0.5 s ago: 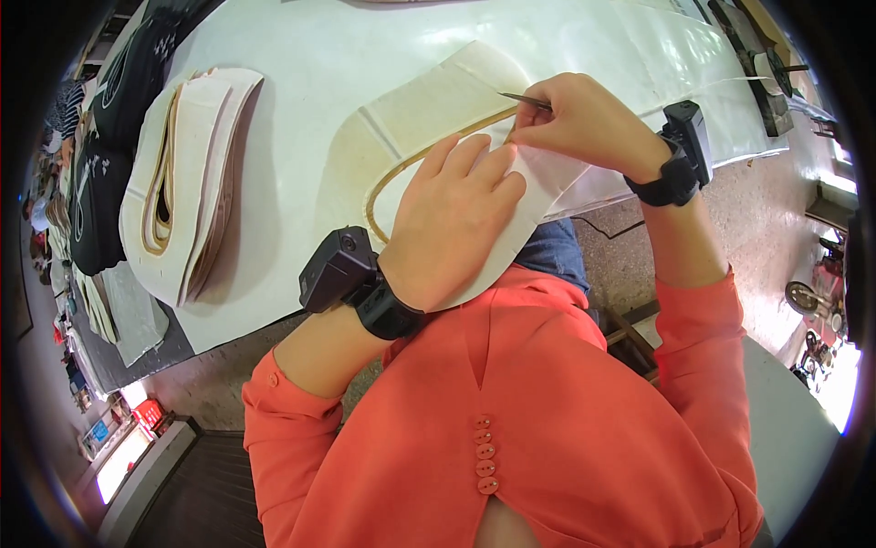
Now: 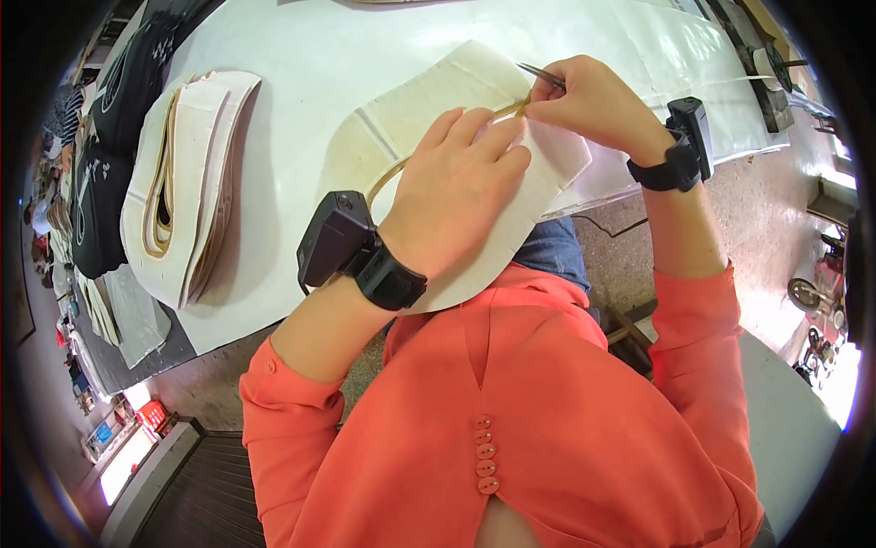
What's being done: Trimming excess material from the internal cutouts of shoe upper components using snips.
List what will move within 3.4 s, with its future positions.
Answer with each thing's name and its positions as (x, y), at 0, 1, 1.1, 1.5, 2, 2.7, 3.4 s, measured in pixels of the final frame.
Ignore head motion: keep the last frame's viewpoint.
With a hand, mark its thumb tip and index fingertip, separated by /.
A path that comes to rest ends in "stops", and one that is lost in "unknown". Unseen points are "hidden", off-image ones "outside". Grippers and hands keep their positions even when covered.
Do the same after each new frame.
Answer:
small metal snips: (543, 75) (582, 174) (600, 168) (579, 173) (584, 140) (482, 208) (489, 183)
cream shoe upper with tan-edged cutout: (418, 134) (422, 128) (425, 127) (422, 128) (423, 129) (396, 155) (150, 185)
thin white tape strip: (677, 93) (700, 120) (702, 116) (696, 114) (660, 77) stops
left hand: (496, 177)/(513, 153) (510, 172)/(540, 149) (513, 173)/(542, 148) (509, 171)/(539, 148) (523, 195)/(555, 174) (286, 250)/(285, 218) (120, 297)/(104, 288)
right hand: (534, 109)/(547, 108) (577, 176)/(586, 167) (583, 168)/(597, 160) (582, 175)/(608, 166) (588, 149)/(601, 146) (484, 227)/(485, 201) (468, 193)/(469, 179)

